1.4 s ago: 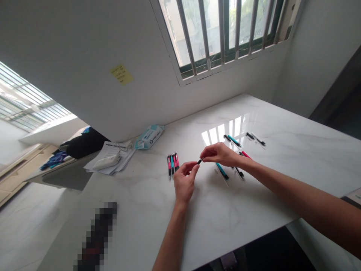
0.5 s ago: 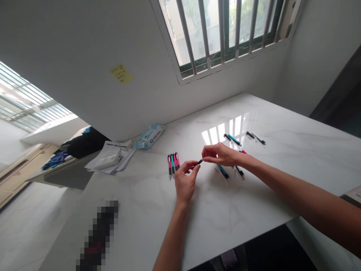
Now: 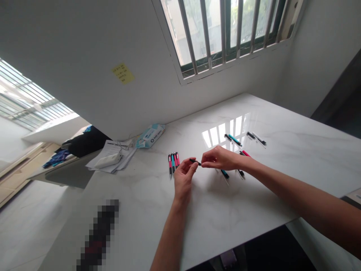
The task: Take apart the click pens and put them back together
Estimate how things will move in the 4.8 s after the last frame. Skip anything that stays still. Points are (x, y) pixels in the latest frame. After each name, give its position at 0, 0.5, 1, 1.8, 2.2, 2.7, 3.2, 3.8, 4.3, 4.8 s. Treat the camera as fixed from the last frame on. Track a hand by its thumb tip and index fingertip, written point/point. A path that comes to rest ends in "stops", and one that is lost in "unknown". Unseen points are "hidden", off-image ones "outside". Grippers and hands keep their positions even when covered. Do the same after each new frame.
teal pen barrel: (225, 173) (221, 167) (201, 167) (201, 204) (201, 212) (195, 167) (197, 167) (196, 167) (201, 164) (202, 164)
black pen grip tip: (195, 162) (194, 164) (196, 162) (196, 162) (184, 159) (184, 158) (190, 159) (192, 160) (199, 164) (200, 166)
left hand: (198, 163)/(195, 159) (196, 162)/(195, 159) (201, 164)/(201, 161) (201, 164)/(198, 163) (189, 160)/(187, 159) (189, 160)/(187, 157) (195, 163)/(193, 159) (197, 163)/(194, 159) (204, 166)/(202, 163) (205, 167)/(204, 163)
right hand: (204, 166)/(205, 166) (229, 178)/(209, 163) (209, 177)/(190, 159) (214, 179)/(212, 170) (199, 204)/(196, 211) (195, 168)/(193, 165) (196, 168)/(198, 166) (219, 173)/(218, 172) (206, 158)/(205, 157) (208, 162)/(204, 162)

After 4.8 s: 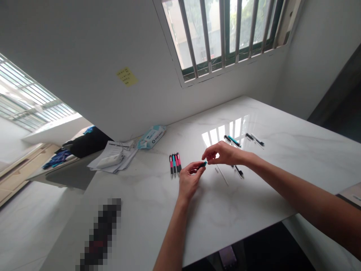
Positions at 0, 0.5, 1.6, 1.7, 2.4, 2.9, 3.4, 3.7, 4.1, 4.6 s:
teal pen barrel: (202, 164) (198, 165) (199, 164) (200, 164) (195, 163) (197, 163) (199, 162) (199, 162) (200, 163) (199, 166)
black pen grip tip: (201, 166) (197, 162) (197, 163) (197, 164) (191, 160) (194, 160) (196, 162) (197, 162) (198, 163) (201, 163)
thin ink refill: (222, 175) (222, 179) (205, 146) (204, 149) (189, 152) (192, 154) (202, 153) (204, 153) (204, 154) (206, 158)
left hand: (206, 167)/(204, 163) (202, 164)/(199, 161) (202, 164)/(200, 162) (203, 165)/(201, 162) (196, 162)/(192, 159) (197, 162)/(194, 159) (201, 164)/(199, 161) (201, 165)/(199, 161) (202, 165)/(200, 161) (204, 166)/(203, 162)
right hand: (208, 162)/(204, 162) (224, 174)/(221, 178) (203, 149)/(201, 152) (203, 150)/(201, 154) (218, 170)/(213, 171) (208, 161)/(205, 162) (209, 144)/(209, 139) (208, 146)/(208, 140) (206, 152)/(204, 145) (202, 165)/(202, 162)

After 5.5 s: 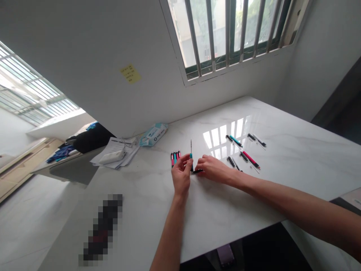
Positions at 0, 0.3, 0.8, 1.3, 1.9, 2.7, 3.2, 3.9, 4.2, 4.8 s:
teal pen barrel: (191, 160) (179, 166) (183, 173) (183, 174) (187, 174) (188, 174) stops
black pen grip tip: (197, 172) (203, 149) (203, 150) (202, 155) (200, 164) (201, 166) stops
thin ink refill: (191, 146) (183, 155) (194, 162) (194, 164) hidden hidden hidden hidden hidden hidden
left hand: (192, 159)/(190, 155) (180, 166)/(179, 162) (187, 172)/(188, 168) (187, 172)/(189, 168) (190, 172)/(192, 169) (193, 173)/(195, 171) stops
right hand: (199, 173)/(196, 172) (205, 154)/(201, 151) (204, 153)/(202, 150) (202, 157)/(200, 155) (202, 166)/(198, 164) (202, 168)/(202, 167) (201, 169)/(202, 168) stops

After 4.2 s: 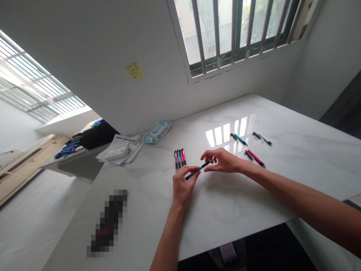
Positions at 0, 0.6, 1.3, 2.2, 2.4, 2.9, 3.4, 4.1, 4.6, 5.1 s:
teal pen barrel: (194, 172) (194, 173) (194, 172) (196, 154) (190, 154) (183, 159) stops
black pen grip tip: (206, 163) (207, 163) (206, 165) (204, 161) (193, 162) (183, 169) hidden hidden (185, 166) (185, 166)
black pen grip tip: hidden hidden hidden hidden (235, 161) (235, 161) (235, 161) (233, 160) (213, 167) (204, 168)
left hand: (199, 171)/(199, 168) (199, 171)/(200, 169) (198, 171)/(200, 168) (175, 170)/(177, 165) (175, 172)/(177, 166) (175, 172)/(178, 166) (181, 171)/(185, 165) (181, 171)/(186, 167) (215, 170)/(215, 168) (205, 170)/(207, 166)
right hand: (204, 168)/(204, 165) (205, 169)/(206, 165) (205, 169)/(207, 167) (204, 161)/(202, 157) (195, 161)/(195, 156) (191, 164)/(188, 161) (238, 160)/(229, 152) (233, 159)/(232, 155) (215, 168)/(216, 164) (228, 156)/(226, 155)

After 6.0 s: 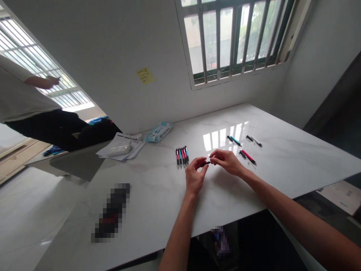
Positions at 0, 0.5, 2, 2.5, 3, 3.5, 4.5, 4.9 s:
white pen barrel: hidden hidden (221, 163) (213, 169) (211, 167) (211, 168) (211, 165) (209, 165)
left hand: (209, 164)/(207, 159) (209, 164)/(206, 158) (211, 163)/(209, 160) (213, 165)/(211, 161) (211, 164)/(209, 161) (214, 166)/(212, 162) stops
right hand: (210, 160)/(210, 159) (211, 163)/(211, 163) (226, 171)/(214, 152) (219, 177)/(210, 155) (235, 164)/(235, 163) (222, 157)/(223, 156) (219, 156)/(215, 157) (242, 163)/(242, 167)

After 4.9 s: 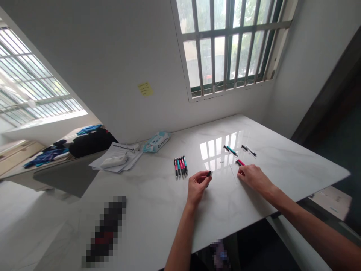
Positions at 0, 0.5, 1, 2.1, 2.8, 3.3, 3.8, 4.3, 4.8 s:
white pen barrel: (209, 176) (207, 176) (206, 178) (205, 177) (207, 179) (207, 179) (206, 179) (206, 179) (185, 177)
black pen grip tip: (209, 173) (208, 172) (206, 172) (203, 172) (204, 172) (205, 172) (203, 171) (205, 161) (209, 151)
thin ink refill: (239, 178) (233, 179) (224, 165) (206, 165) (207, 164) (207, 164) (206, 167) (206, 168) (194, 167)
left hand: (213, 176)/(211, 173) (211, 175)/(209, 172) (209, 175)/(208, 172) (207, 173)/(205, 171) (208, 173)/(207, 173) (209, 173)/(208, 173) (207, 173)/(207, 172) (208, 173)/(206, 171) (190, 173)/(188, 172)
right hand: (240, 173)/(240, 177) (233, 174)/(233, 176) (229, 169)/(227, 170) (223, 162)/(221, 163) (209, 150)/(209, 150) (208, 152)/(207, 150) (206, 162)/(203, 158) (206, 160)/(206, 159) (208, 151)/(207, 151)

